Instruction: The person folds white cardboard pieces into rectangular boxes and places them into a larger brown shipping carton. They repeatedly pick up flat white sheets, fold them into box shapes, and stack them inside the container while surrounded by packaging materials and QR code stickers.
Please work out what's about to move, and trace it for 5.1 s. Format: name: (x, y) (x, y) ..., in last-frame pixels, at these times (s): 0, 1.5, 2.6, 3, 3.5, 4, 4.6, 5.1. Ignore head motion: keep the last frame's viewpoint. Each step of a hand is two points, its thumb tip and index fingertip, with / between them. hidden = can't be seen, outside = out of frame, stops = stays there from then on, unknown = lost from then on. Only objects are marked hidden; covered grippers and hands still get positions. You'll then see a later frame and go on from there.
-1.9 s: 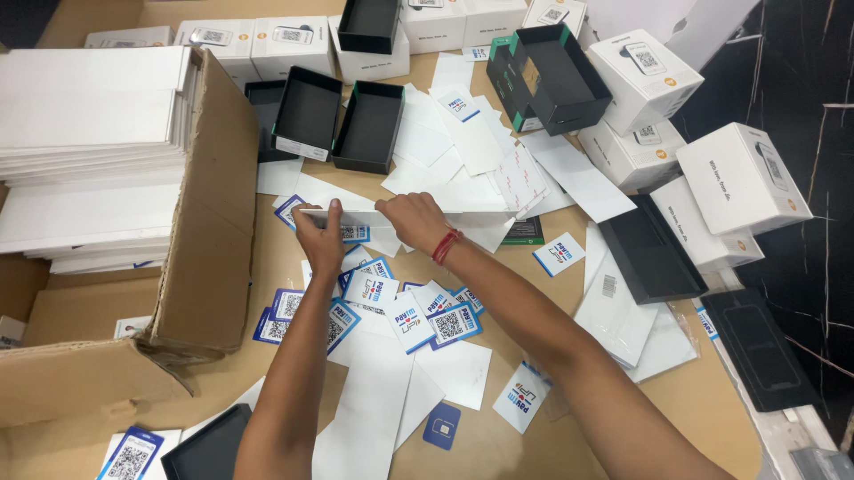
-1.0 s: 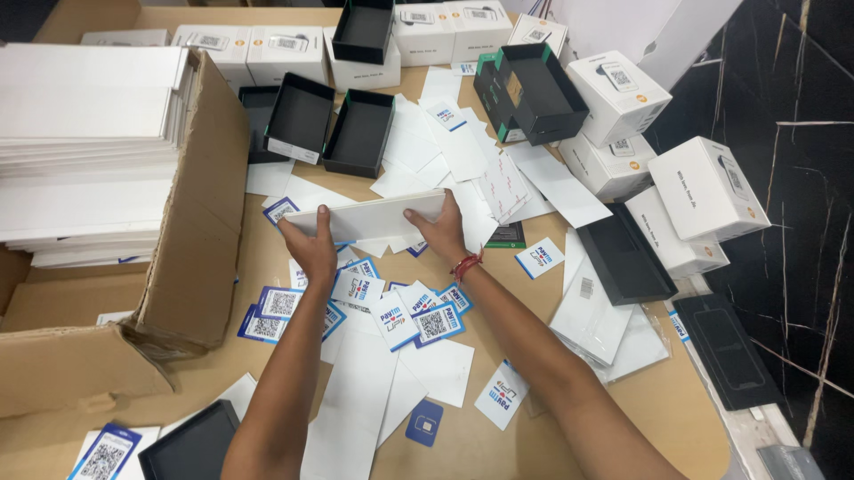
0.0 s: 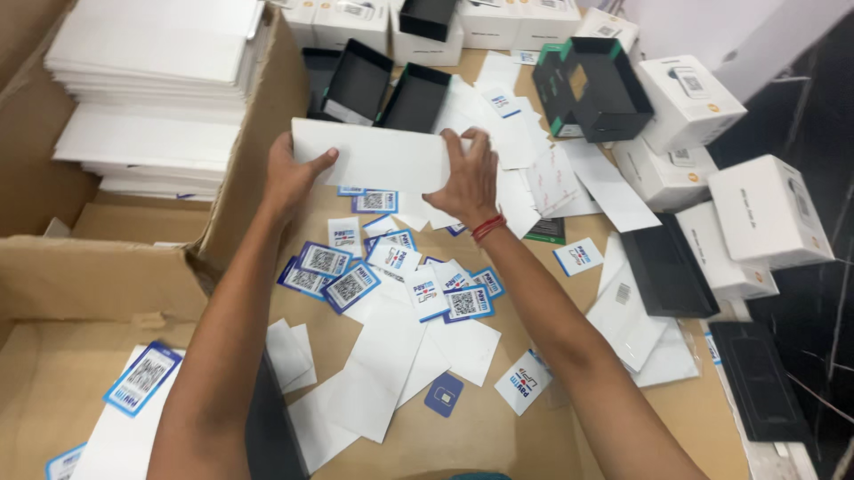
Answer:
stack of white sheets: (371, 156) (151, 127) (175, 136) stops
white Paytm UPI sticker: (503, 103) (503, 103) (503, 103) (503, 103) (503, 103) (503, 103) (466, 132) (459, 139)
left hand: (333, 151)/(311, 133) (180, 169)/(145, 166) (304, 84)/(286, 73) (467, 210)/(450, 163) (479, 205)/(449, 158) (473, 193)/(453, 158) (470, 195)/(442, 157) (457, 177)/(440, 169)
right hand: (424, 194)/(444, 132) (214, 125)/(211, 129) (451, 191)/(474, 169) (474, 197)/(499, 172) (476, 193)/(507, 170) (464, 165)/(506, 138) (463, 190)/(495, 164) (461, 205)/(493, 171)

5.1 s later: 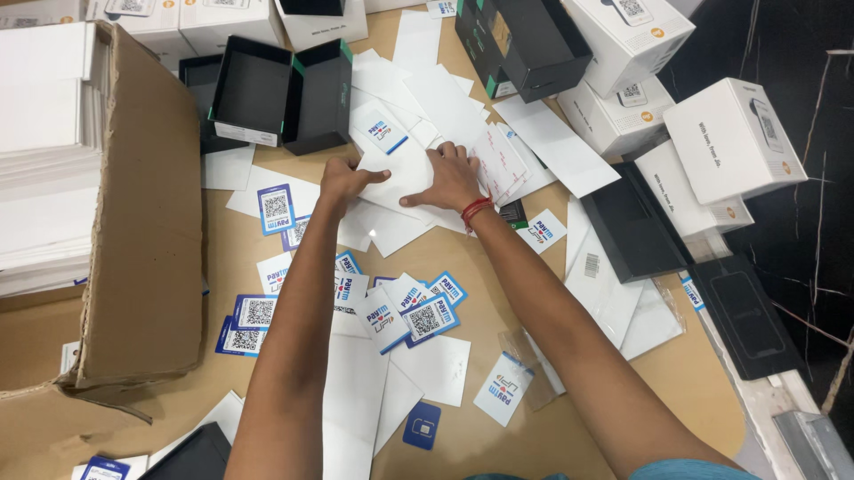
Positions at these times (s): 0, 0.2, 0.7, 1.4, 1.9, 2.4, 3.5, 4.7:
stack of white sheets: (400, 173) (384, 179) (362, 131) (380, 200) (325, 186) (352, 179) (346, 178) (343, 176)
white Paytm UPI sticker: (383, 133) (366, 148) (350, 108) (346, 211) (331, 214) hidden hidden hidden
long white sheet: hidden hidden (439, 125) (439, 125) (439, 125) (439, 125) (450, 104) hidden
long white sheet: hidden hidden hidden hidden hidden (388, 107) (388, 107) (413, 99)
black box tray with green corners: (318, 96) (309, 100) (299, 136) stops
left hand: (389, 180)/(370, 173) (387, 182)/(370, 176) (368, 153)/(342, 127) (340, 193)/(316, 186) (279, 202)/(264, 204) (293, 209)/(283, 199) (300, 213)/(275, 197) (303, 206)/(281, 196)
right hand: (402, 211)/(430, 161) (388, 233)/(415, 177) (420, 187)/(429, 152) (383, 197)/(375, 181) (433, 266)/(401, 215) (341, 198)/(331, 188) (426, 156)/(474, 98) (436, 152)/(469, 120)

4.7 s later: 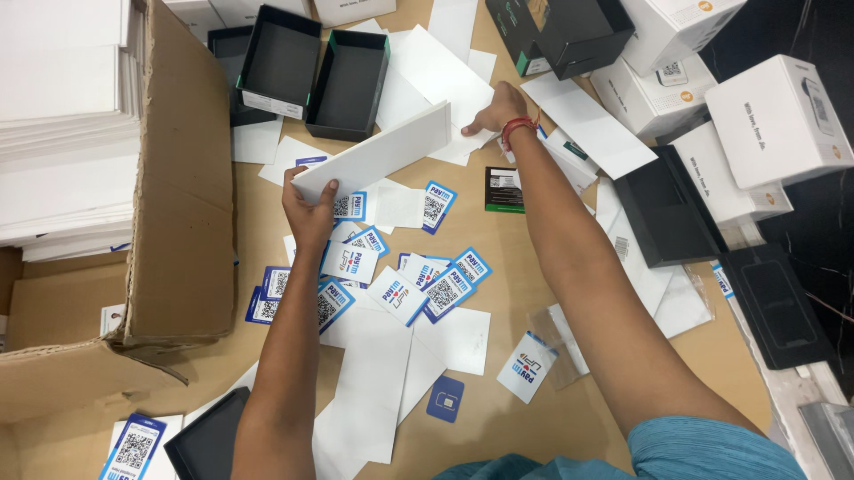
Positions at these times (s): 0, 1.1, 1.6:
left hand: (334, 183)/(313, 173) (345, 190)/(321, 178) (338, 193)/(300, 184)
right hand: (463, 133)/(497, 100) (418, 146)/(461, 104) (415, 161)/(432, 132)

